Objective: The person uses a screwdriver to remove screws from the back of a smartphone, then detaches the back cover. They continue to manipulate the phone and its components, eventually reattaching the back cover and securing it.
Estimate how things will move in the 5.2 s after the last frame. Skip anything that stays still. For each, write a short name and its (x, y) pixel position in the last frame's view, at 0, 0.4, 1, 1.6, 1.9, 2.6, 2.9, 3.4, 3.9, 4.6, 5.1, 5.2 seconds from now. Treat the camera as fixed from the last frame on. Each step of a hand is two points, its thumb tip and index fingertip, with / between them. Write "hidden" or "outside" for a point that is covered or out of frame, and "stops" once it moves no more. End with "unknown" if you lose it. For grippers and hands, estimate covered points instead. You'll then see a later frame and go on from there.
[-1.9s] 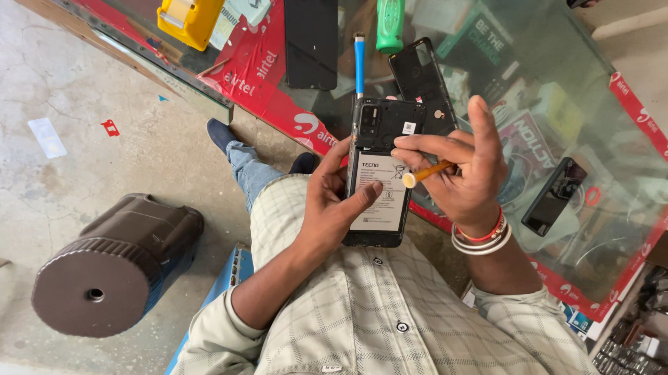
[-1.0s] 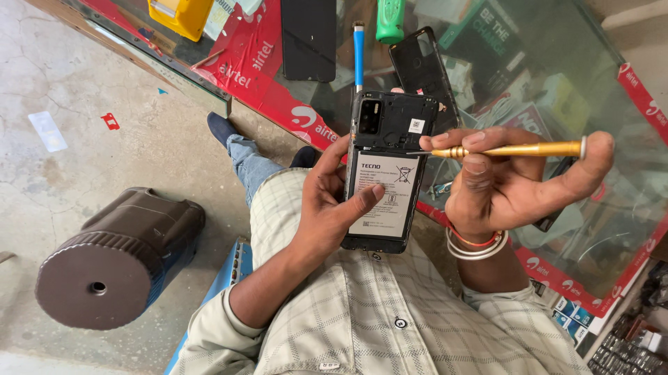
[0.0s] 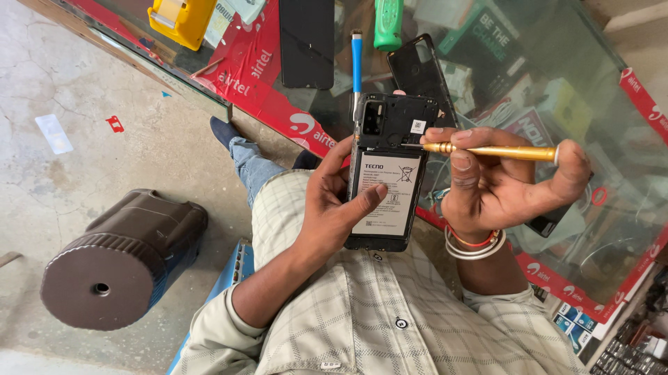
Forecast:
Tecno smartphone with exposed battery: (388, 172) (387, 169) (369, 160) (377, 160) (383, 161) (377, 148) (373, 145) (386, 153) (395, 166) (401, 177) stops
gold precision screwdriver: (482, 150) (472, 156) (441, 137) (456, 152) (460, 155) (529, 145) (486, 149) (463, 159) (462, 158) (498, 170) (496, 170) (491, 170)
left hand: (384, 189)/(369, 137) (385, 186)/(366, 133) (371, 171)/(352, 121) (380, 170)/(368, 115) (382, 173)/(374, 118) (377, 154)/(369, 106) (374, 153)/(363, 108) (386, 166)/(375, 118) (389, 182)/(383, 131) (398, 193)/(392, 140) stops
right hand: (463, 153)/(571, 151) (446, 158)/(551, 161) (427, 134)/(452, 115) (449, 159)/(477, 130) (455, 153)/(481, 132) (505, 137)/(567, 118) (467, 139)/(521, 116) (451, 148)/(495, 122) (454, 151)/(495, 129) (461, 133)/(571, 130) (458, 133)/(565, 124) (456, 136)/(560, 119)

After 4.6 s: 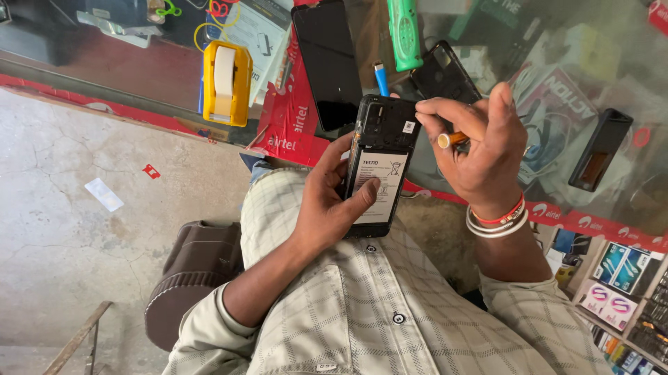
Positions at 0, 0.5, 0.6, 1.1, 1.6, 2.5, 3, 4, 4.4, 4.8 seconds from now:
Tecno smartphone with exposed battery: (380, 167) (379, 165) (378, 165) (378, 165) (378, 165) (367, 160) (369, 159) (349, 142) (356, 144) (361, 149)
gold precision screwdriver: (459, 138) (457, 138) (456, 138) (505, 115) (481, 107) (464, 112) (461, 111) (511, 118) (492, 115) (532, 120)
small round fingerprint sensor: (485, 107) (485, 107) (485, 107) (485, 107) (485, 107) (485, 107) (485, 107) (485, 107) (456, 115) (423, 125)
left hand: (379, 184)/(363, 133) (378, 184)/(360, 132) (377, 183)/(361, 132) (375, 181)/(361, 130) (376, 181)/(361, 130) (368, 174)/(346, 125) (368, 175)/(351, 126) (351, 153)/(326, 110) (357, 156)/(337, 113) (362, 161)/(344, 119)
right hand: (423, 108)/(503, 81) (419, 108)/(495, 75) (420, 111)/(496, 69) (523, 109)/(571, 91) (499, 96)/(541, 91) (460, 96)/(501, 73) (454, 112)/(478, 90) (477, 121)/(501, 118) (474, 113)/(492, 117) (484, 112)/(513, 121)

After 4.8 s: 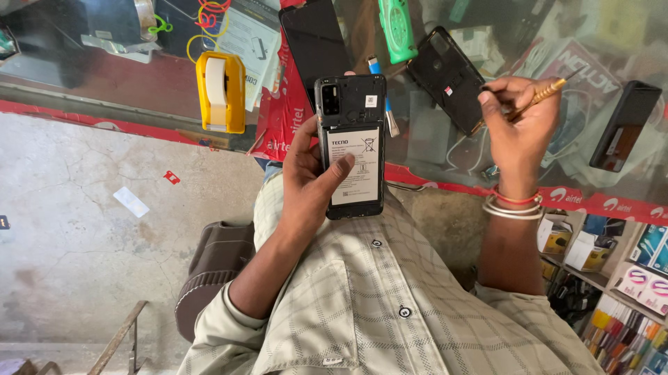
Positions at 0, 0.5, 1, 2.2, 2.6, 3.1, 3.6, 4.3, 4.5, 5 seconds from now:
Tecno smartphone with exposed battery: (353, 146) (365, 155) (353, 159) (359, 162) (359, 161) (372, 144) (341, 113) (335, 94) (317, 98) (285, 123)
gold precision screwdriver: (539, 97) (422, 147) (455, 136) (433, 111) (434, 112) (446, 96) (501, 101) (514, 199) (516, 208) (545, 184)
small round fingerprint sensor: (417, 114) (364, 136) (358, 142) hidden hidden (377, 121) (338, 81) (320, 38) (284, 46) (250, 105)
left hand: (353, 159)/(334, 117) (363, 161)/(349, 131) (345, 151)/(335, 142) (357, 156)/(342, 146) (357, 155)/(341, 144) (372, 161)/(364, 129) (321, 131)/(333, 101) (249, 114)/(336, 63) (283, 137)/(341, 76) (383, 192)/(321, 104)
right hand: (485, 93)/(517, 100) (376, 135)/(410, 143) (383, 144)/(426, 140) (380, 151)/(410, 135) (377, 149)/(408, 131) (396, 129)/(424, 119) (472, 97)/(495, 105) (438, 169)/(489, 177) (432, 179)/(485, 186) (436, 148)/(498, 162)

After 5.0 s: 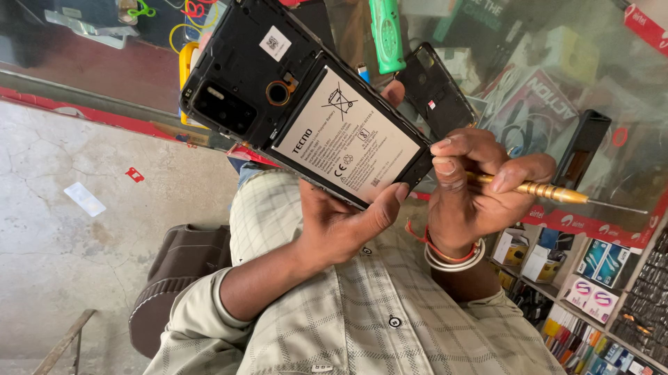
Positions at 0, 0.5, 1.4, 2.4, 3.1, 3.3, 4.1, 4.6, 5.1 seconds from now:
Tecno smartphone with exposed battery: (310, 115) (301, 108) (260, 98) (294, 103) (288, 96) (288, 97) (295, 99) (302, 100) (306, 99)
gold precision screwdriver: (547, 192) (532, 174) (432, 158) (436, 147) (415, 111) (410, 114) (414, 113) (415, 119) (423, 121)
small round fingerprint sensor: (278, 93) (271, 91) (227, 82) (277, 86) (256, 62) (257, 62) (265, 64) (276, 66) (282, 67)
left hand: (399, 190)/(348, 100) (390, 180)/(346, 105) (347, 153)/(314, 96) (353, 154)/(326, 102) (336, 142)/(319, 87) (335, 140)/(321, 87) (335, 140)/(325, 91) (339, 142)/(326, 93) (343, 141)/(335, 94)
right hand: (448, 153)/(503, 170) (426, 142)/(476, 160) (429, 160)/(445, 144) (438, 143)/(454, 129) (405, 123)/(473, 80) (398, 130)/(456, 90) (393, 132)/(455, 83) (399, 136)/(453, 82) (400, 138)/(472, 95)

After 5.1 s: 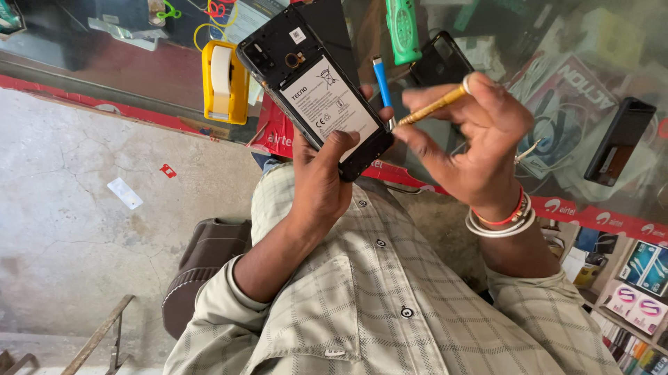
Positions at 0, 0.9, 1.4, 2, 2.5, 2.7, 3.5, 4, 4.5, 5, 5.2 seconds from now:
Tecno smartphone with exposed battery: (316, 92) (370, 104) (341, 102) (326, 108) (354, 101) (345, 99) (338, 98) (431, 177) (418, 172) (425, 172) (419, 173)
gold precision screwdriver: (430, 108) (433, 112) (429, 155) (440, 216) (470, 161) (435, 174) (460, 162) (547, 178) (537, 207) (536, 205) (522, 202)
left hand: (352, 132)/(345, 86) (352, 104)/(358, 94) (350, 115)/(339, 82) (308, 118)/(311, 87) (341, 105)/(330, 79) (336, 105)/(325, 81) (333, 123)/(314, 90) (385, 213)/(383, 137) (384, 194)/(374, 137) (390, 190)/(382, 147) (372, 177)/(375, 133)
right hand: (409, 127)/(476, 78) (420, 128)/(401, 111) (402, 171)/(398, 139) (395, 190)/(415, 168) (419, 155)/(427, 133) (384, 174)/(419, 129) (414, 148)/(423, 133) (454, 162)/(489, 128) (475, 179)/(490, 138) (484, 175)/(496, 139) (468, 172)/(482, 143)

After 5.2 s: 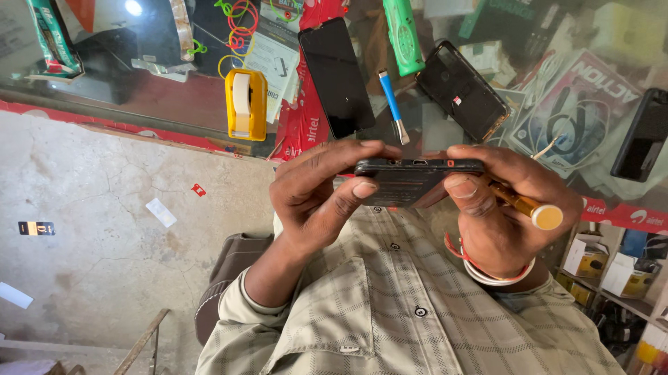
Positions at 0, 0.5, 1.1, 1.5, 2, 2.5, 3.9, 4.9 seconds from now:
Tecno smartphone with exposed battery: (412, 179) (409, 184) (390, 159) (369, 128) (371, 118) (321, 112) (303, 111) (301, 109)
gold precision screwdriver: (516, 200) (511, 205) (433, 223) (492, 127) (485, 118) (464, 191) (492, 155) (503, 135)
small round fingerprint sensor: hidden hidden (402, 116) (366, 99) (365, 83) (283, 86) (265, 87) (262, 87)
left hand: (367, 186)/(368, 145) (365, 186)/(368, 158) (358, 156)/(376, 123) (368, 151)/(364, 123) (369, 145)/(364, 109) (342, 156)/(319, 122) (333, 153)/(309, 123) (332, 151)/(308, 124)
right hand: (460, 175)/(473, 147) (455, 181)/(466, 156) (396, 214)/(391, 209) (486, 115)/(490, 104) (489, 107)/(493, 106) (439, 156)/(443, 143) (453, 141)/(477, 102) (480, 135)/(615, 134)

